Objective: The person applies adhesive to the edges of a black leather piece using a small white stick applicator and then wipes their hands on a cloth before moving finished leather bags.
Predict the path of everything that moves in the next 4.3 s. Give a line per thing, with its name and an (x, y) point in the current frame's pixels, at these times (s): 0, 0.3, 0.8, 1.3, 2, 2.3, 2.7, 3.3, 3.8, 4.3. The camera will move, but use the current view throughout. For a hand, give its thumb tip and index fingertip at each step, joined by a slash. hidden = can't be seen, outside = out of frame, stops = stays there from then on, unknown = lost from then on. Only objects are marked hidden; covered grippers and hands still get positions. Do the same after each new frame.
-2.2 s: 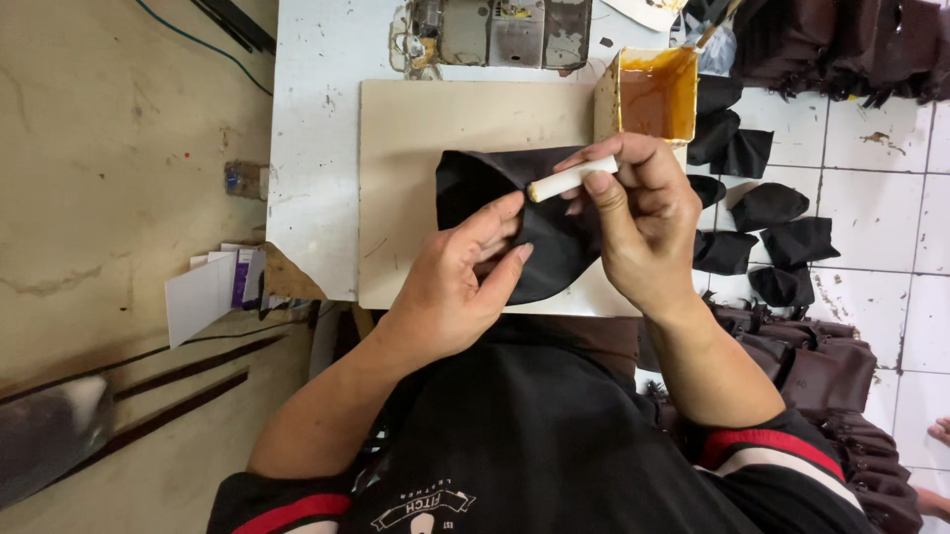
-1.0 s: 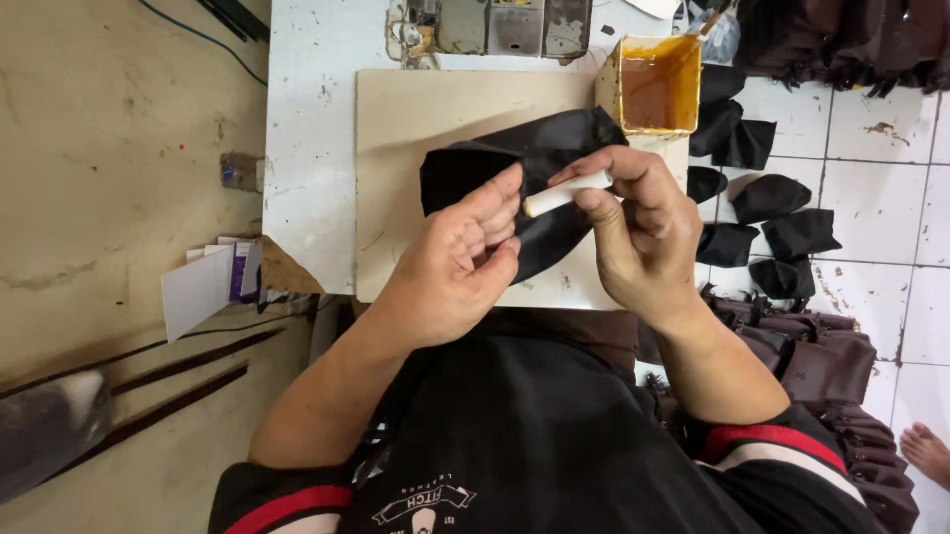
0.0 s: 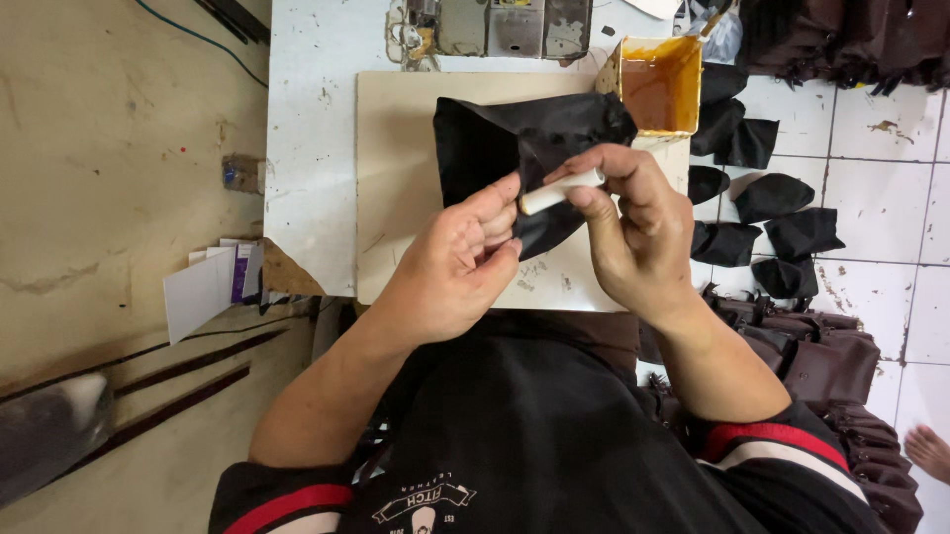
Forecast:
black fabric pouch: (530, 160) (524, 161) (526, 161) (526, 156) (528, 161) (532, 165) (536, 172) (538, 218) (538, 218) (518, 215)
white stick applicator: (561, 190) (563, 193) (563, 191) (561, 199) (564, 207) (562, 204) (557, 210) (559, 200) (626, 134) (676, 83)
left hand: (524, 246)/(523, 173) (521, 248)/(518, 170) (521, 248)/(524, 177) (522, 244)/(514, 169) (523, 242)/(517, 165) (521, 248)/(511, 163) (519, 240)/(512, 157) (507, 245)/(521, 184) (522, 241)/(516, 189) (489, 226)/(490, 201)
right hand: (580, 187)/(578, 168) (585, 190)/(581, 171) (582, 187)/(579, 171) (581, 194)/(574, 182) (581, 206)/(575, 190) (580, 201)/(574, 185) (570, 210)/(565, 193) (563, 198)/(561, 185) (651, 129)/(646, 120) (693, 73)/(680, 67)

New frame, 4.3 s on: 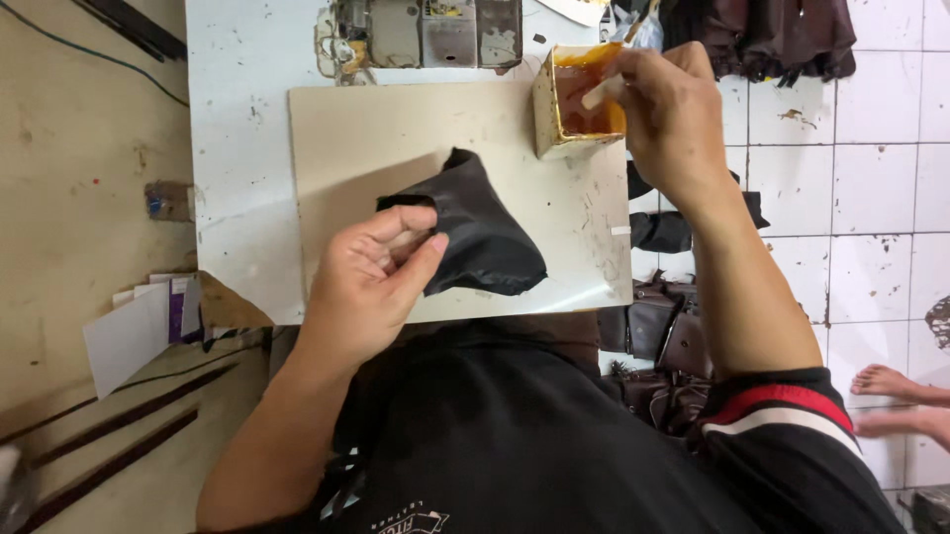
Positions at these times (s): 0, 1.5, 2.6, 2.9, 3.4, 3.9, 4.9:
black fabric pouch: (468, 230) (492, 238) (465, 209) (458, 204) (450, 193) stops
white stick applicator: (606, 90) (497, 166) (490, 210) (485, 210) (479, 197) (476, 207) (469, 212)
left hand: (440, 244)/(438, 218) (457, 236)/(453, 185) (452, 234)/(448, 182) (447, 234)/(458, 183) (429, 204)/(456, 197) (409, 192)/(444, 179) (453, 194)/(452, 177)
right hand: (620, 80)/(608, 76) (508, 152)/(507, 136) (502, 208)/(495, 193) (494, 207)/(489, 191) (487, 192)/(487, 187) (481, 200)/(474, 193) (475, 205)/(469, 190)

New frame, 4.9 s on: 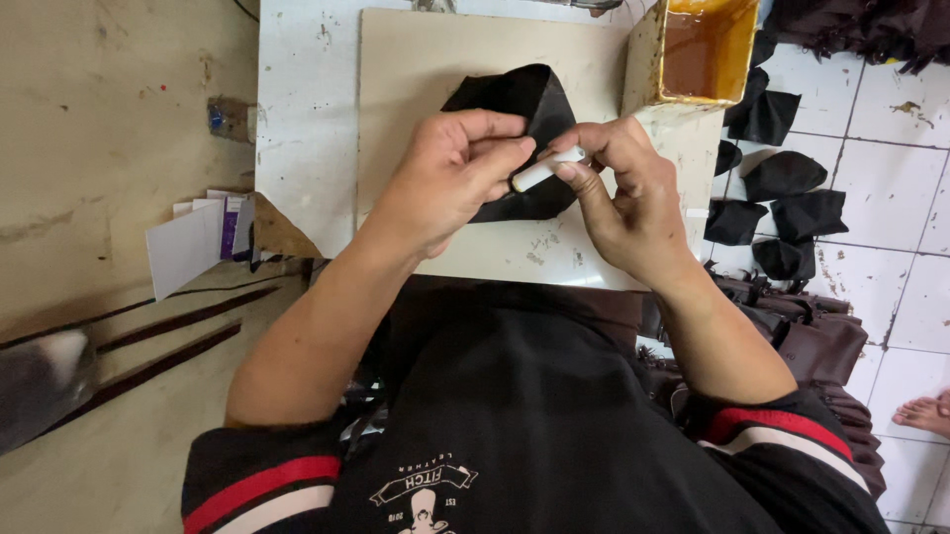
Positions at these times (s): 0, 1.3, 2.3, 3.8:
black fabric pouch: (527, 136) (548, 125) (396, 45) (660, 244)
white stick applicator: (548, 168) (556, 162) (546, 130) (537, 48)
left hand: (532, 145)/(531, 126) (540, 135)/(546, 125) (263, 22)/outside (365, 216)/(462, 196)
right hand: (557, 160)/(554, 142) (568, 162)/(565, 145) (561, 149)/(557, 141) (948, 330)/outside

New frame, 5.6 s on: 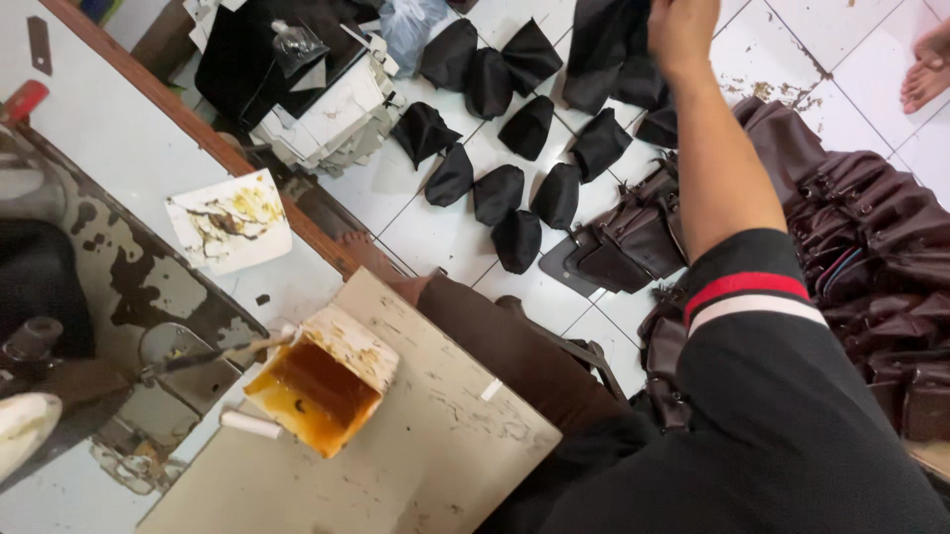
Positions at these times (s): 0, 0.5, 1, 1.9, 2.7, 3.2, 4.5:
black fabric pouch: (606, 44) (583, 9) stops
right hand: (639, 11)/(632, 6) (573, 72)/(577, 61) (546, 254)/(541, 251) outside outside (342, 533)/(349, 530) outside

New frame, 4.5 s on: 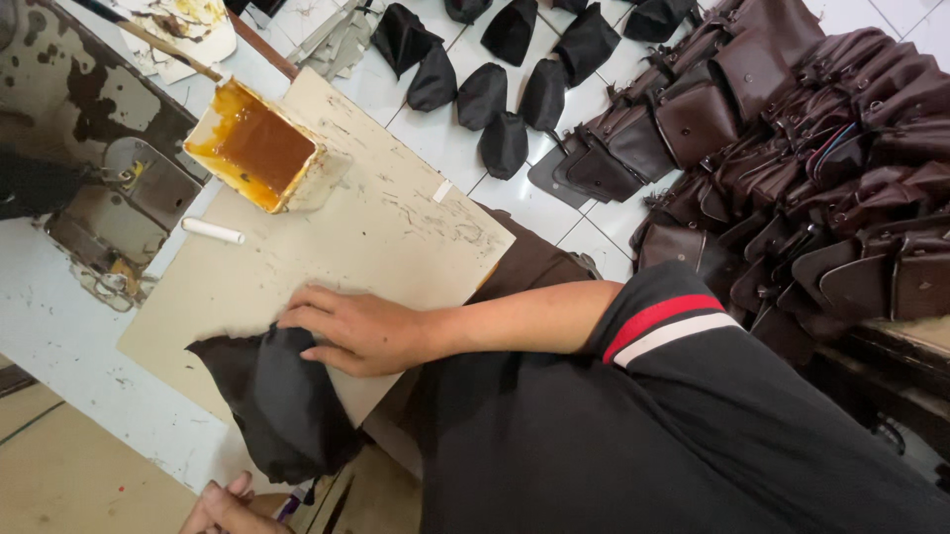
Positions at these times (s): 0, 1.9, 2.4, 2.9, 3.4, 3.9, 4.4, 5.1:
black fabric pouch: (279, 400) (279, 393) (281, 393) (268, 397) (245, 407) (272, 378) (269, 403) (231, 426)
right hand: (307, 354)/(281, 326) (308, 345)/(282, 320) (307, 344)/(280, 317) (304, 344)/(277, 316) (282, 338)/(255, 300) (259, 326)/(257, 325) (214, 369)/(185, 339) (187, 302)/(211, 309)

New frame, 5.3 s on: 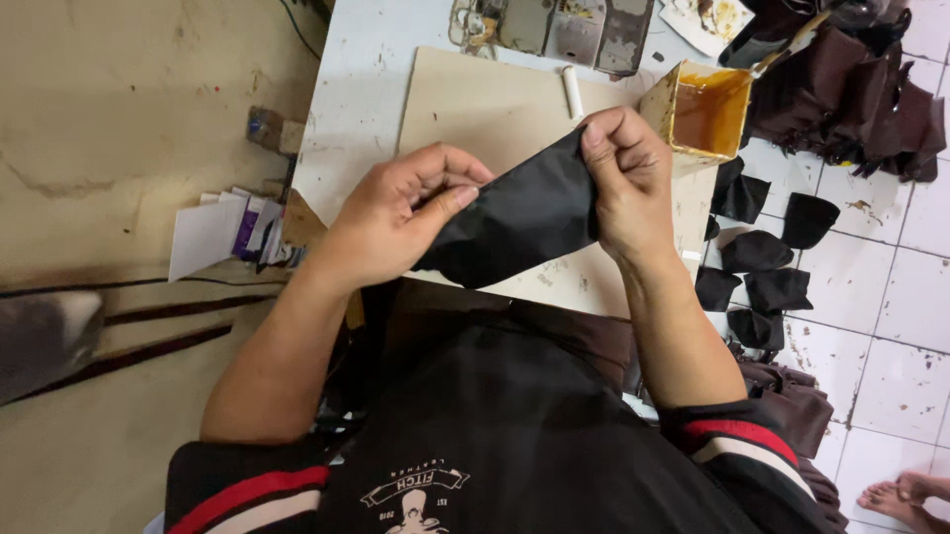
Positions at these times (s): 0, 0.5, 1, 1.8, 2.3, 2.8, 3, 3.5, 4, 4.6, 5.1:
white stick applicator: (573, 92) (573, 92) (573, 92) (573, 92) (684, 97) (764, 102) (732, 98) (707, 98) (730, 109) (811, 130) (806, 120)
black fabric pouch: (522, 215) (509, 217) (501, 192) (464, 197) (443, 165) (507, 181) (506, 176) (514, 171) (541, 184) (570, 168) (582, 174)
left hand: (474, 187)/(490, 171) (457, 209)/(466, 193) (490, 173)/(479, 191) (430, 156)/(435, 127) (388, 172)/(391, 127) (457, 186)/(453, 148) (462, 161)/(463, 130) (476, 161)/(489, 123) (495, 184)/(501, 143) (531, 159)/(536, 122) (540, 171)/(542, 132)
right hand: (600, 122)/(594, 137) (573, 127)/(572, 144) (567, 134)/(557, 115) (562, 117)/(584, 100) (682, 106)/(689, 95) (768, 95)/(781, 84) (748, 92)/(752, 68) (724, 86)/(705, 96) (741, 88)/(744, 84) (831, 112)/(827, 87) (824, 102)/(837, 91)

